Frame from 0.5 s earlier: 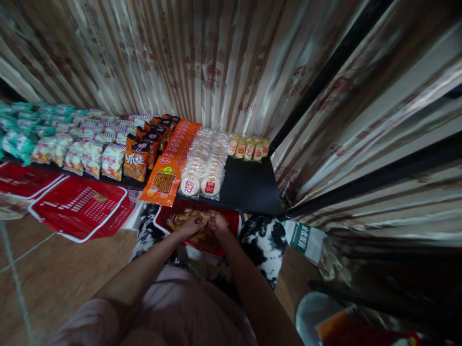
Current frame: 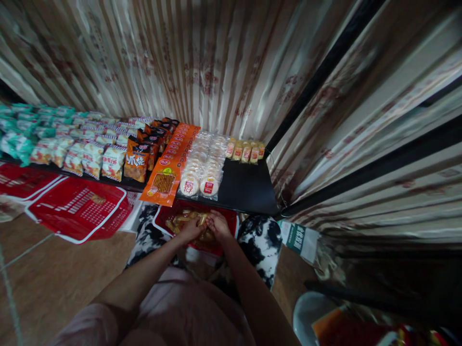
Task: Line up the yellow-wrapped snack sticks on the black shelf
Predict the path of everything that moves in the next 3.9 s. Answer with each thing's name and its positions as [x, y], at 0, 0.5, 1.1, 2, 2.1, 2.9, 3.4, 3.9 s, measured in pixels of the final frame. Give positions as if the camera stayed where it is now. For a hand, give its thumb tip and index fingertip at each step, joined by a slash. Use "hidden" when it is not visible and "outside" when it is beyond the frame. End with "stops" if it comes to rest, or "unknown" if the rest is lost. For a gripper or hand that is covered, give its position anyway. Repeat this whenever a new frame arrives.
yellow-wrapped snack stick: [203, 220] [204, 223] [206, 229] [231, 223] [237, 218] [250, 186] [258, 177] [264, 164]
left hand: [204, 227]/[205, 222] [202, 224]/[207, 223] [203, 229]/[205, 231] [236, 214]/[229, 220] [240, 212]/[233, 215] [244, 192]/[247, 189] [252, 185]/[253, 180] [263, 173]/[264, 170]
right hand: [208, 214]/[211, 211] [210, 215]/[211, 213] [213, 227]/[211, 216] [229, 229]/[229, 214] [234, 224]/[235, 211] [248, 191]/[251, 185] [256, 183]/[262, 178] [261, 171]/[264, 170]

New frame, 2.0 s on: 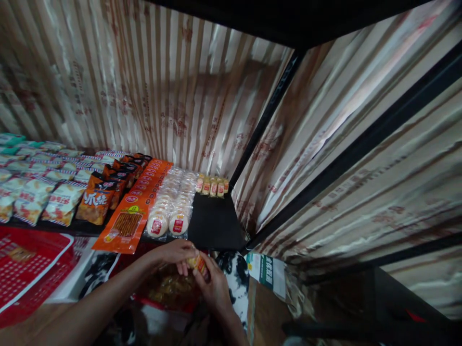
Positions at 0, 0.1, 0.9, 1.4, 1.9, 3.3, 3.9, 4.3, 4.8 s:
yellow-wrapped snack stick: [199, 263] [204, 257] [216, 220] [222, 210] [227, 198] [228, 191] stops
left hand: [202, 253]/[196, 260] [206, 249]/[200, 254] [210, 227]/[214, 224] [218, 218]/[219, 213] [227, 206]/[228, 203] [220, 204]/[222, 199] stops
right hand: [197, 271]/[197, 253] [201, 264]/[203, 248] [214, 226]/[217, 219] [221, 217]/[226, 211] [226, 204]/[228, 203] [229, 197]/[230, 193] [227, 198]/[229, 191] stops

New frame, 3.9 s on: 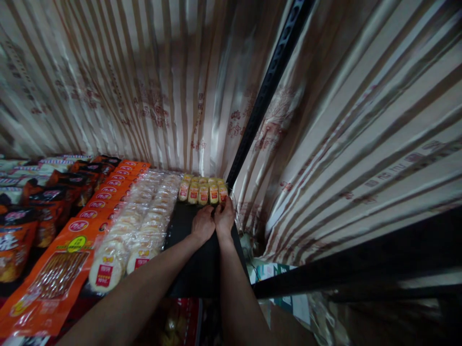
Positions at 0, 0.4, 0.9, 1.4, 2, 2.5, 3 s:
left hand: [213, 215]/[216, 211] [213, 215]/[213, 208] [211, 218]/[214, 209] [213, 216]/[214, 210] [212, 217]/[215, 211] [209, 213]/[207, 199] [210, 213]/[209, 204]

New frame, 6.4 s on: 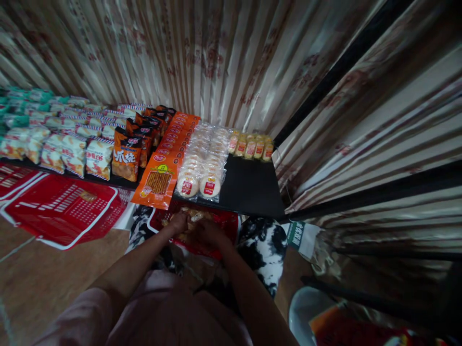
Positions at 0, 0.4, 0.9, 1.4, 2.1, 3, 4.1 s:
yellow-wrapped snack stick: hidden [197, 220] [206, 223] [215, 227] [225, 221] [240, 215] [248, 185]
left hand: [185, 226]/[189, 222] [190, 224]/[194, 219] [198, 225]/[201, 225] [207, 227]/[211, 226] [217, 221]/[223, 213] [229, 213]/[232, 203] [242, 199]/[242, 187]

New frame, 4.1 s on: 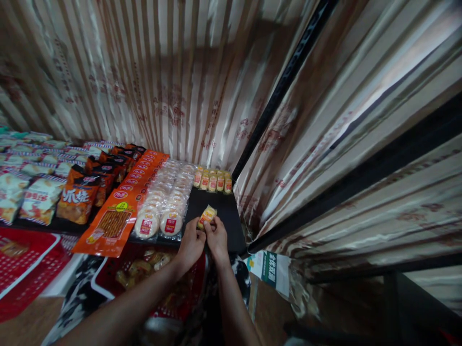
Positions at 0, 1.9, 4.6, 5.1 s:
yellow-wrapped snack stick: [207, 217] [198, 181] [194, 182] [194, 182]
left hand: [201, 233]/[201, 220] [212, 192]/[209, 180] unknown
right hand: [206, 222]/[207, 219] [199, 193]/[198, 186] [160, 283]/[158, 279] unknown

